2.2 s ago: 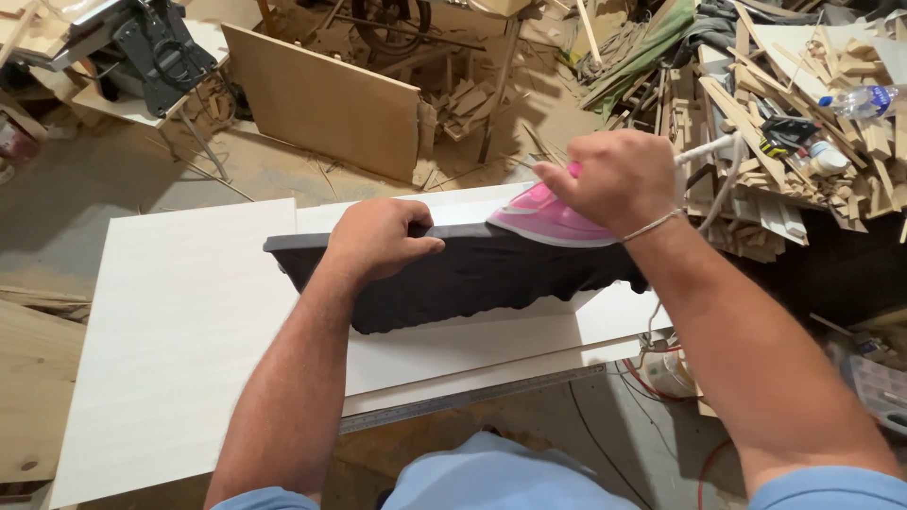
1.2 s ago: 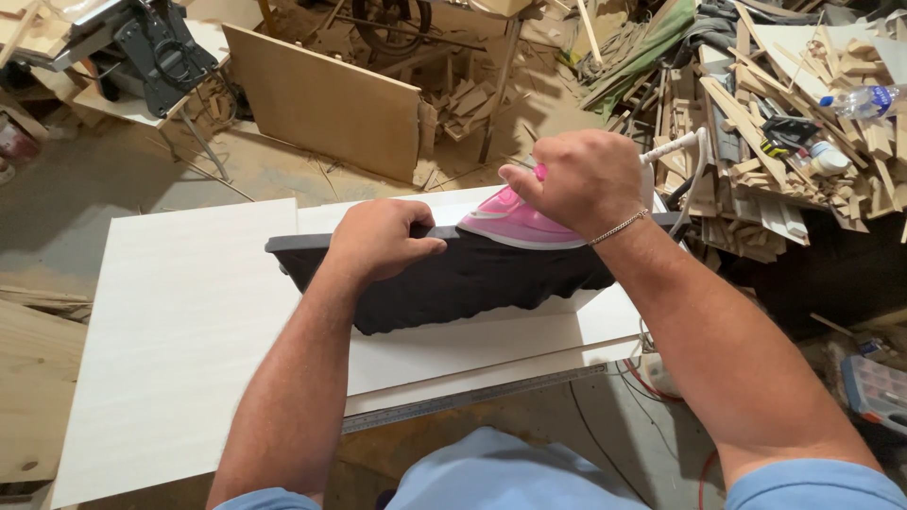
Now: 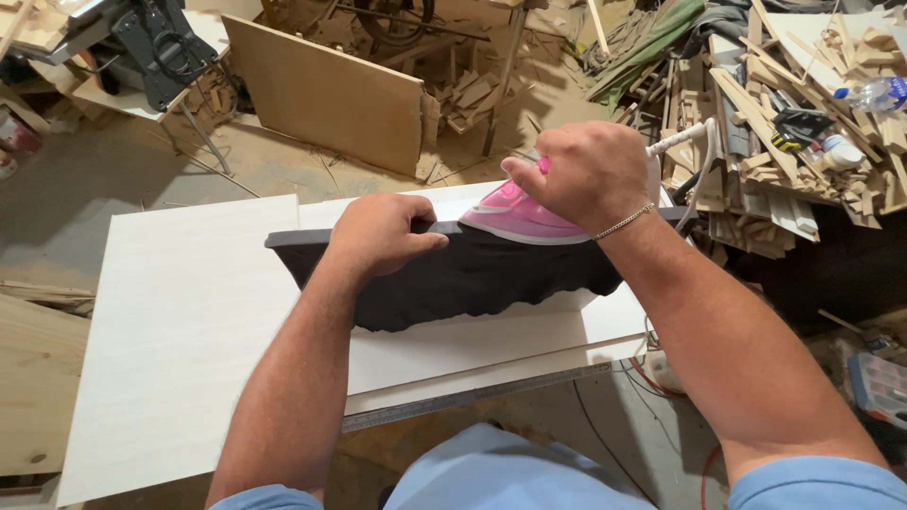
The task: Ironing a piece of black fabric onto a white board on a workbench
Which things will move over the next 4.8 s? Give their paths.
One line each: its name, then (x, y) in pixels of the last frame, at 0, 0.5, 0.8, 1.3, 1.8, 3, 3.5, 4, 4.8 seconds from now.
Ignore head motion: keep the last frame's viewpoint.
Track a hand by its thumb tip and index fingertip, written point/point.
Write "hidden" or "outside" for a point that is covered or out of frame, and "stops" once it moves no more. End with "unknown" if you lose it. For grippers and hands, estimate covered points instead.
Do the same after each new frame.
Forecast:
pink clothes iron: (547, 208) (547, 208) (547, 209) (550, 212) (622, 213) (649, 210) (694, 207) (652, 210) (552, 217)
white board draped in black fabric: (471, 272) (471, 272) (471, 273) (476, 277) (480, 274) (484, 284) stops
left hand: (439, 243)/(430, 232) (441, 242)/(431, 230) (443, 242)/(435, 228) (440, 251)/(427, 239) (443, 256)/(429, 244) stops
right hand: (505, 165)/(556, 168) (507, 165)/(557, 165) (507, 168)/(557, 167) (507, 173)/(555, 172) (588, 177)/(636, 177) (621, 170)/(661, 173) (671, 161)/(713, 172) (627, 167)/(670, 172) (511, 181)/(556, 181)

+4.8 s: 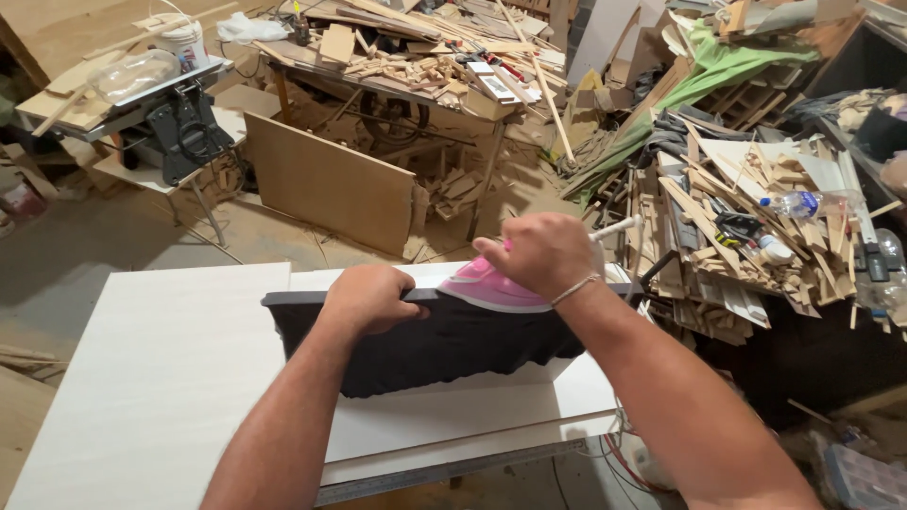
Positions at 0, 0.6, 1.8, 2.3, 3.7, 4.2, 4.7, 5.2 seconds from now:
pink clothes iron: (513, 280) (542, 290) (607, 281) (550, 282) (603, 280) (639, 280) (594, 278) (537, 280)
right hand: (478, 249)/(516, 252) (507, 257)/(541, 261) (582, 243)/(615, 250) (516, 244)/(550, 254) (576, 242)/(609, 257) (616, 239)/(649, 252) (568, 240)/(603, 254) (507, 246)/(541, 252)

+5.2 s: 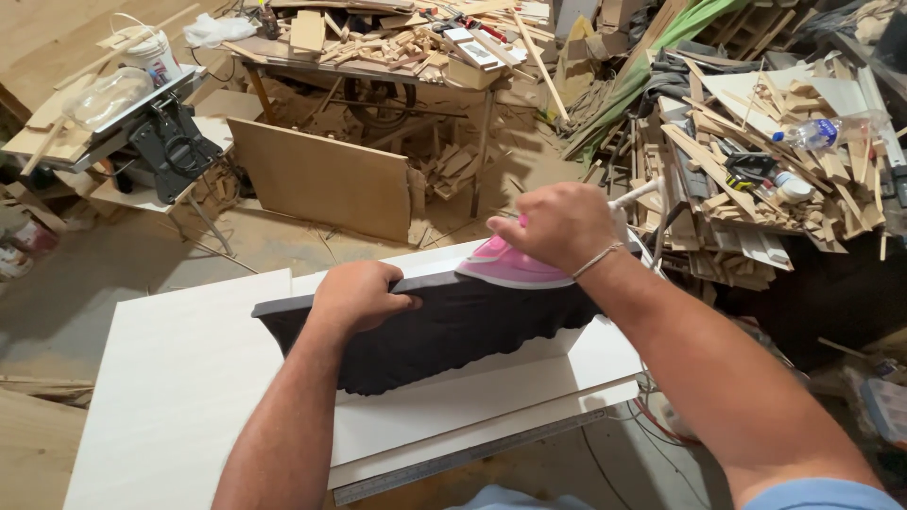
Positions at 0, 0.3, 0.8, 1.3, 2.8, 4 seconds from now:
pink clothes iron: (530, 258) (502, 261) (518, 253) (599, 231) (627, 239) (619, 239)
right hand: (493, 227)/(531, 228) (462, 229)/(502, 227) (479, 228)/(518, 226) (566, 199)/(599, 205) (589, 207)/(624, 212) (590, 200)/(629, 215)

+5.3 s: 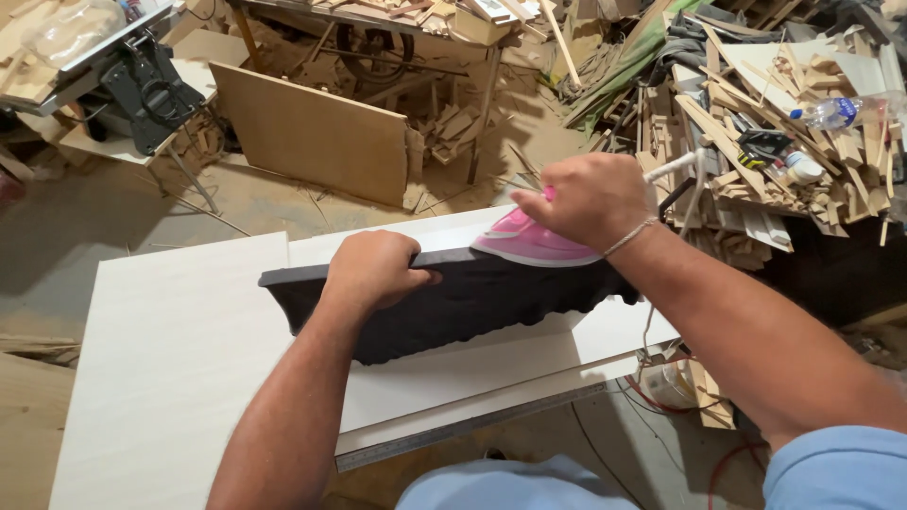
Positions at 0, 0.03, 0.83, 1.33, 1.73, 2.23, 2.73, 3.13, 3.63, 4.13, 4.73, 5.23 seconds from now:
pink clothes iron: (553, 234) (546, 235) (624, 226) (732, 222) (659, 298) (635, 317) (684, 279) stops
white board draped in black fabric: (456, 297) (456, 298) (472, 297) (487, 294) (485, 290) (478, 293) (514, 273) (507, 285) (504, 286) (491, 285) (487, 288) (482, 290)
left hand: (429, 281)/(409, 270) (429, 281)/(409, 270) (433, 281)/(411, 274) (433, 281)/(406, 272) (417, 286)/(388, 283) (405, 287)/(373, 286) (406, 297)/(374, 293) (408, 306)/(375, 303) (416, 302)/(379, 301) (412, 303)/(390, 292) (424, 293)/(400, 282) (433, 289)/(392, 285)
right hand: (515, 197)/(558, 200) (510, 198)/(552, 201) (591, 196)/(628, 196) (731, 188)/(731, 209) (705, 282)/(686, 290) (667, 327)/(664, 318) (673, 242)/(665, 222) (657, 249)/(649, 233) (663, 248)/(661, 238) (622, 246)/(622, 232) (529, 264)/(527, 248) (665, 247)/(682, 221)

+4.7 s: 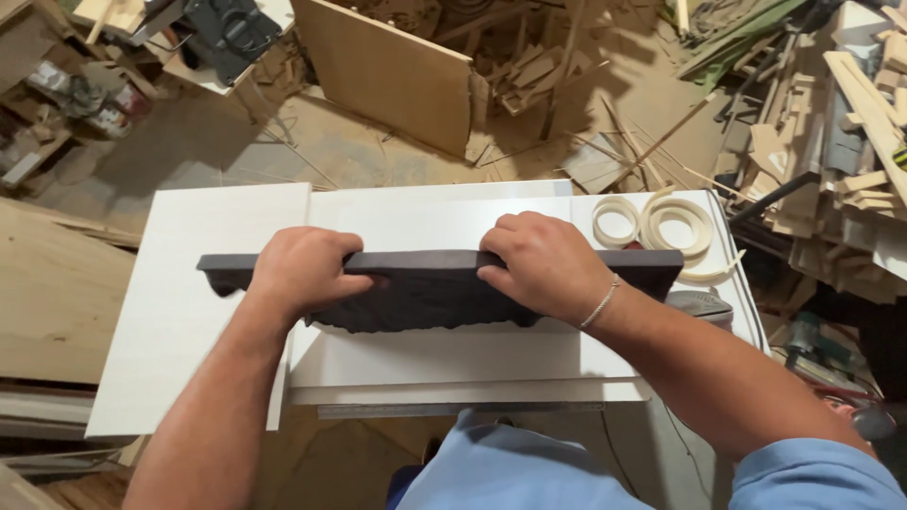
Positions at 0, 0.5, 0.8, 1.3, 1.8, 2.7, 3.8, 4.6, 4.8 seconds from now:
pink clothes iron: (699, 310) (699, 310) (699, 310) (699, 310) (686, 327) (608, 340) (329, 273) (314, 266) (306, 266)
white board draped in black fabric: (437, 289) (439, 288) (449, 287) (442, 293) (456, 299) (406, 307) (366, 313) (390, 298) (390, 303)
left hand: (368, 283)/(350, 265) (379, 280)/(340, 267) (376, 280)/(330, 270) (375, 283)/(339, 271) (352, 276)/(341, 258) (321, 272)/(304, 258) (288, 269)/(287, 252) (261, 260)/(259, 241) (277, 267)/(269, 256)
right hand: (485, 273)/(489, 253) (677, 278)/(709, 249) (673, 287)/(670, 287) (765, 323)/(765, 322) (681, 347)/(688, 337) (635, 319)/(690, 305) (348, 225)/(416, 218) (342, 219)/(408, 209) (331, 218)/(400, 207)

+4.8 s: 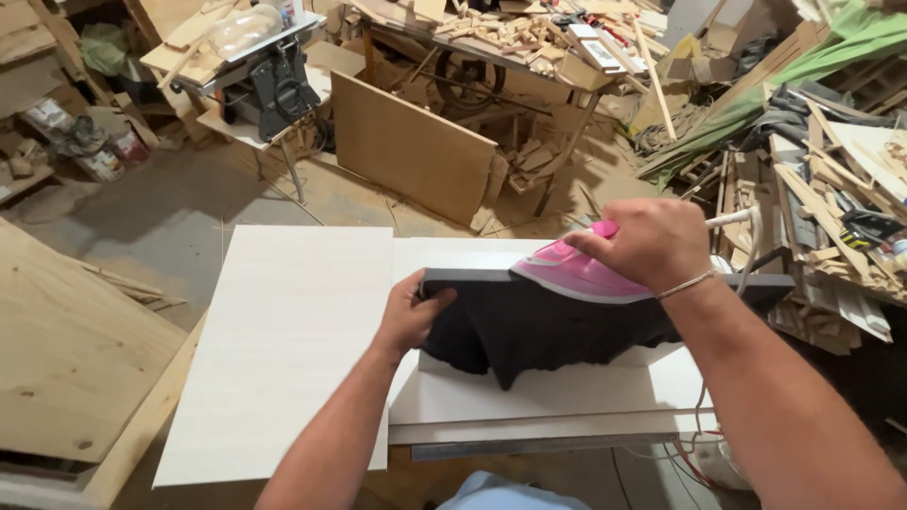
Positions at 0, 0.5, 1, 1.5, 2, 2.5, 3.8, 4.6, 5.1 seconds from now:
pink clothes iron: (592, 269) (553, 266) (539, 272) (546, 275) (594, 276) (668, 277) (481, 270) (463, 268) (465, 265)
left hand: (461, 291)/(454, 280) (467, 294)/(458, 288) (464, 302)/(454, 291) (460, 297)/(454, 289) (462, 303)/(453, 292) (463, 305)/(454, 295) (461, 307)/(456, 301) stops
right hand: (573, 239)/(618, 236) (535, 240)/(581, 231) (511, 241)/(559, 231) (515, 243)/(561, 232) (558, 250)/(600, 241) (638, 251)/(681, 241) (449, 244)/(500, 232) (429, 241)/(479, 227) (430, 239)/(479, 225)

